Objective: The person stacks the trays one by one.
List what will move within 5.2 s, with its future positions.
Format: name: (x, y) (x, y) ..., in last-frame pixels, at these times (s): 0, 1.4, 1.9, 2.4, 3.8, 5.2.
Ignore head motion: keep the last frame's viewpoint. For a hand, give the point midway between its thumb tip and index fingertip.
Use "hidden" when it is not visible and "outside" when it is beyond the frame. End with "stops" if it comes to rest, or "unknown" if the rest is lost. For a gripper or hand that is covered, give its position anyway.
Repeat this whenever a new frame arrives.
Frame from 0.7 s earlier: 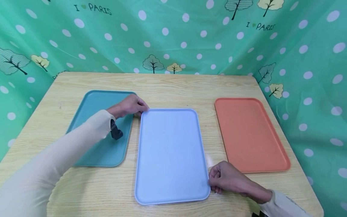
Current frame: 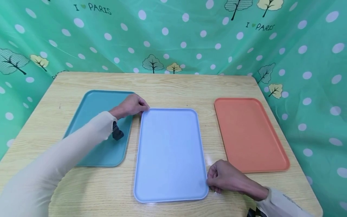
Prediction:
left hand: (145, 109) (146, 110) (151, 106) (163, 105) (201, 110) (216, 120)
right hand: (208, 186) (208, 187) (225, 165) (233, 158) (258, 136) (276, 130)

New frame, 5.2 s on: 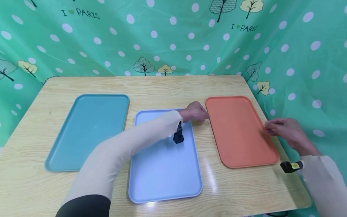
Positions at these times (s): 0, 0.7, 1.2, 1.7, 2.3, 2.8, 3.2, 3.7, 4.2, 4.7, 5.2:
coral orange tray: (240, 130) (240, 130) (240, 130) (240, 130) (240, 130) (240, 130) (239, 129) (241, 130) (238, 126) (226, 124) (211, 125)
left hand: (207, 118) (207, 120) (209, 119) (210, 120) (210, 119) (210, 120) (209, 120) (210, 120) (207, 115) (193, 113) (178, 114)
right hand: (264, 125) (267, 128) (266, 128) (267, 128) (265, 129) (265, 129) (265, 129) (267, 129) (266, 127) (252, 125) (239, 125)

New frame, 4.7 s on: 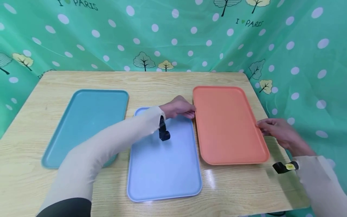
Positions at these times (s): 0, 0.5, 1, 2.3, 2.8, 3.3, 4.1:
coral orange tray: (228, 123) (213, 124) (204, 126) (177, 134) (167, 139) (162, 143) (162, 147)
left hand: (194, 111) (179, 113) (169, 113) (141, 123) (132, 127) (128, 130) (128, 133)
right hand: (255, 125) (242, 125) (234, 126) (206, 133) (198, 141) (193, 145) (194, 150)

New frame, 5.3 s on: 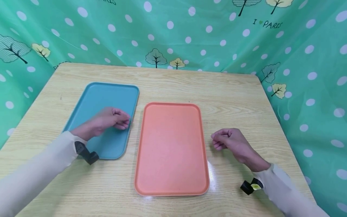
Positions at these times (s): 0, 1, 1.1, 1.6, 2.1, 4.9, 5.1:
left hand: (126, 120) (86, 106) (84, 106) (74, 108) (69, 111) (62, 119) (60, 118)
right hand: (211, 139) (161, 119) (156, 117) (139, 116) (131, 116) (128, 111) (128, 112)

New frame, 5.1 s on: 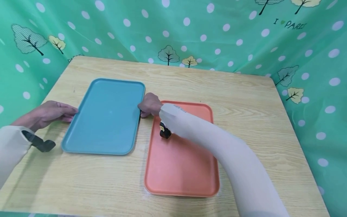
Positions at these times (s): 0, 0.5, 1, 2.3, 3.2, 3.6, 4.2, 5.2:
teal tray: (107, 114) (106, 114) (110, 114) (143, 118) (165, 124) (173, 127) (181, 134) (183, 142)
left hand: (74, 112) (72, 113) (74, 113) (107, 116) (130, 121) (139, 124) (146, 131) (149, 140)
right hand: (140, 109) (139, 109) (143, 108) (175, 110) (198, 118) (206, 122) (213, 128) (216, 134)

